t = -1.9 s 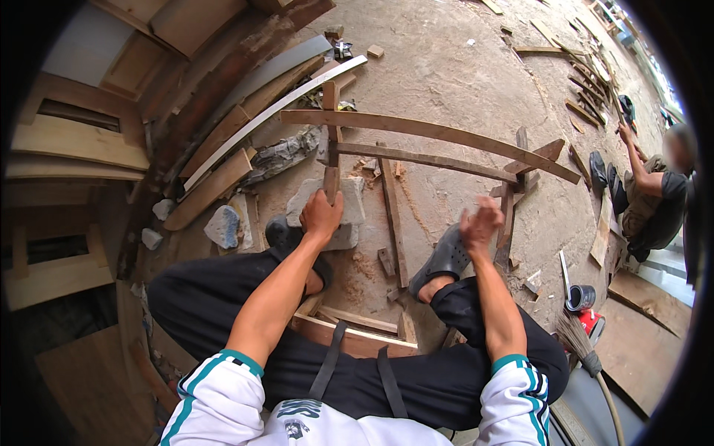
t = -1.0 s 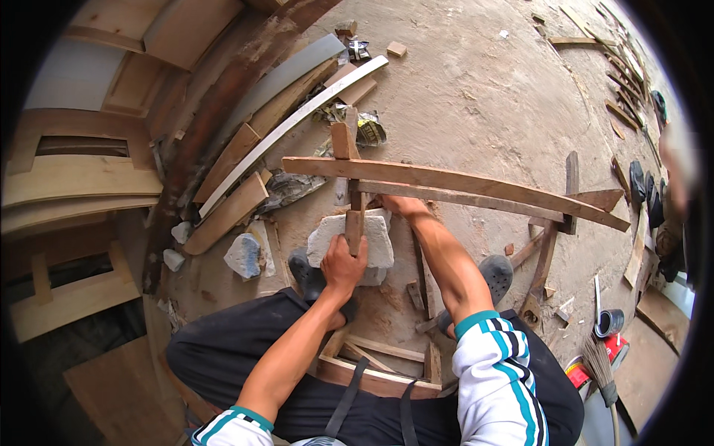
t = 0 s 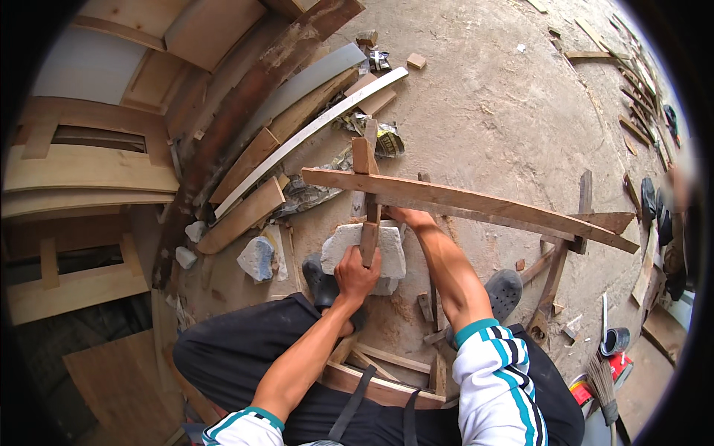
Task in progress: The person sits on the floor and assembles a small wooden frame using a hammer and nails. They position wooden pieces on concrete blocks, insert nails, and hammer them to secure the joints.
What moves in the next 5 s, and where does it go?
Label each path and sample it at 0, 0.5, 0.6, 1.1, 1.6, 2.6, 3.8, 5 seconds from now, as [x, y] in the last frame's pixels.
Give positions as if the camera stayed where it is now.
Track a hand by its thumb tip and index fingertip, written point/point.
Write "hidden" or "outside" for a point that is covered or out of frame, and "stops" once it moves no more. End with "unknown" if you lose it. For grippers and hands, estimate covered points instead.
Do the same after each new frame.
wooden frame with long crossbars: [480, 215] [479, 206] [482, 200] [475, 195] [468, 191] [483, 212] [471, 211] [470, 211]
left hand: [378, 251]/[364, 254] [383, 245]/[365, 250] [385, 242]/[369, 247] [388, 244]/[376, 243] [387, 248]/[374, 246] [382, 250]/[366, 251] [396, 222]/[368, 216] [391, 218]/[373, 220]
right hand: [384, 204]/[385, 189] [400, 217]/[405, 213] [390, 226]/[394, 217] [384, 228]/[390, 238] [511, 158]/[526, 113] [491, 198]/[507, 184] [498, 198]/[513, 180] [498, 199]/[514, 180]

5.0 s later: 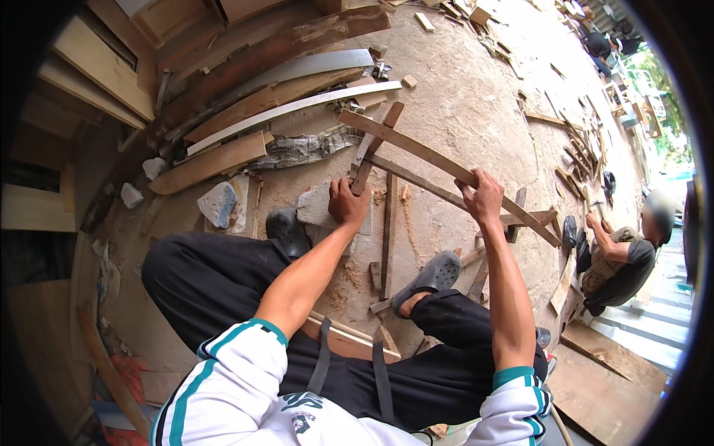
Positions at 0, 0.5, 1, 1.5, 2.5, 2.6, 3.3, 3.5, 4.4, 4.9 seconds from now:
wooden frame with long crossbars: [435, 190] [432, 189] [432, 190] [438, 186] [437, 172] [434, 167] [432, 162] [432, 164] [454, 170] [454, 170]
left hand: [367, 187]/[351, 185] [367, 188]/[350, 182] [363, 190]/[348, 183] [366, 185]/[346, 178] [360, 179]/[349, 168] [359, 173]/[352, 161] [362, 167]/[356, 155] [364, 169]/[357, 156] [471, 265]/[477, 242] [485, 332]/[487, 317]
right hand: [458, 183]/[471, 173] [456, 185]/[470, 170] [457, 190]/[473, 165] [504, 259]/[513, 254] [440, 257]/[449, 252] [438, 262]/[447, 256] [423, 278]/[432, 275] [420, 276]/[428, 272] [433, 283]/[441, 277] [489, 351]/[487, 351]

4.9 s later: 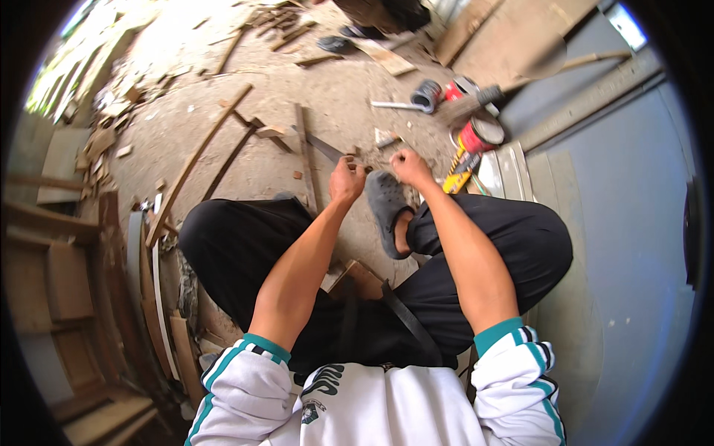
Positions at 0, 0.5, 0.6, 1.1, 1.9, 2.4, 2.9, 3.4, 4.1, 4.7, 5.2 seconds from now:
bunch of small nails: hidden hidden hidden hidden hidden hidden hidden hidden [407, 321] [410, 295] [431, 305]
left hand: [363, 166]/[353, 160] [357, 214]/[352, 208] [366, 216]/[361, 210] [413, 239]/[412, 233] [446, 301]/[446, 300] [402, 317]/[403, 314] [401, 317]/[400, 316] [401, 321]/[399, 319] [402, 317]/[404, 316] [413, 301]/[409, 299] [439, 300]/[438, 308]
right hand: [393, 162]/[396, 162] [415, 201]/[416, 202] [422, 216]/[423, 217] [442, 247]/[441, 246] [447, 322]/[446, 322] [407, 329]/[405, 331] [402, 330]/[402, 332] [401, 326]/[402, 330] [402, 324]/[404, 331] [404, 325]/[404, 329] [446, 314]/[445, 312]

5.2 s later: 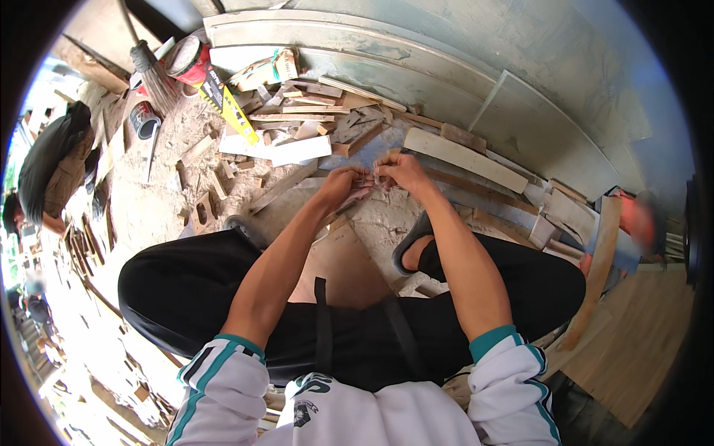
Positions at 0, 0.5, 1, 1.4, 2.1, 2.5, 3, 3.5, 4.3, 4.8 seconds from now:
bunch of small nails: [361, 182] [352, 180] [331, 193] [322, 206] hidden hidden hidden hidden hidden hidden
left hand: [358, 171]/[369, 173] [341, 164]/[359, 172] [325, 176]/[334, 186] [318, 193]/[324, 194] [330, 193]/[337, 196] [329, 195]/[335, 197] [344, 193]/[348, 198] [347, 192]/[350, 198] [350, 199]/[340, 204] [349, 194]/[343, 201]
right hand: [377, 170]/[376, 168] [359, 170]/[356, 169] [395, 190]/[399, 194] [390, 200]/[395, 201] [385, 175]/[388, 172] [387, 189]/[396, 183] [390, 173]/[395, 177] [392, 176]/[398, 173] [377, 176]/[380, 172] [388, 181]/[389, 180]

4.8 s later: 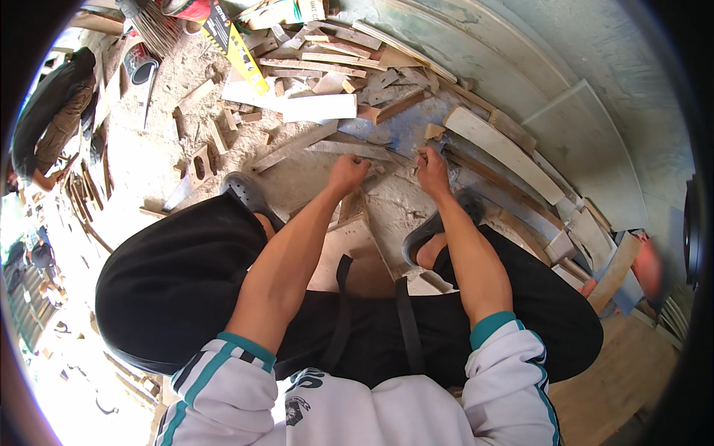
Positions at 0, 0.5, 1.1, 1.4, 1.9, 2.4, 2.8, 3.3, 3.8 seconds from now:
left hand: [369, 164]/[361, 168] [358, 168]/[351, 172] [359, 155]/[362, 166] [357, 147]/[366, 157] [345, 148]/[346, 159] [350, 152]/[356, 161] [352, 144]/[356, 155] [349, 153]/[348, 165] [352, 159]/[351, 172]
right hand: [416, 156]/[418, 154] [401, 168]/[404, 165] [393, 168]/[399, 165] [357, 171]/[359, 164] [415, 167]/[415, 173] [403, 161]/[406, 164] [372, 154]/[374, 153] [382, 161]/[383, 151] [383, 157]/[386, 155]

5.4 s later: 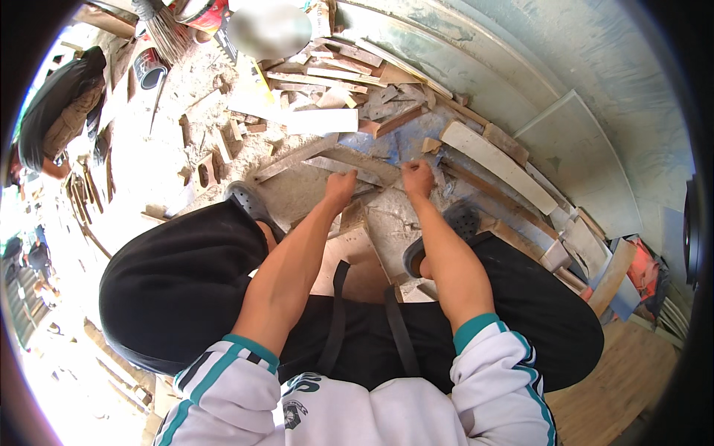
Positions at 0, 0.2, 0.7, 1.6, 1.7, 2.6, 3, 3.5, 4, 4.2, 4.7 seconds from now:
bunch of small nails: hidden [359, 176] [371, 158] [223, 165] [210, 195] [222, 308] [223, 305] [200, 259] [154, 299] [157, 330] [204, 379]
left hand: [355, 171]/[354, 184] [351, 159]/[357, 171] [371, 149]/[374, 162] [203, 158]/[213, 154] [188, 188]/[198, 187] [198, 324]/[208, 307] [195, 317]/[212, 302] [174, 269]/[190, 238] [143, 309]/[146, 293] [156, 337]/[152, 327] [209, 383]/[204, 380]
right hand: [405, 164]/[409, 164] [367, 167]/[366, 164] [375, 162]/[379, 159] [180, 150]/[187, 136] [180, 166]/[187, 152] [218, 308]/[216, 299] [214, 299]/[214, 297] [198, 262]/[195, 262] [144, 300]/[142, 293] [149, 333]/[146, 328] [201, 382]/[199, 376]

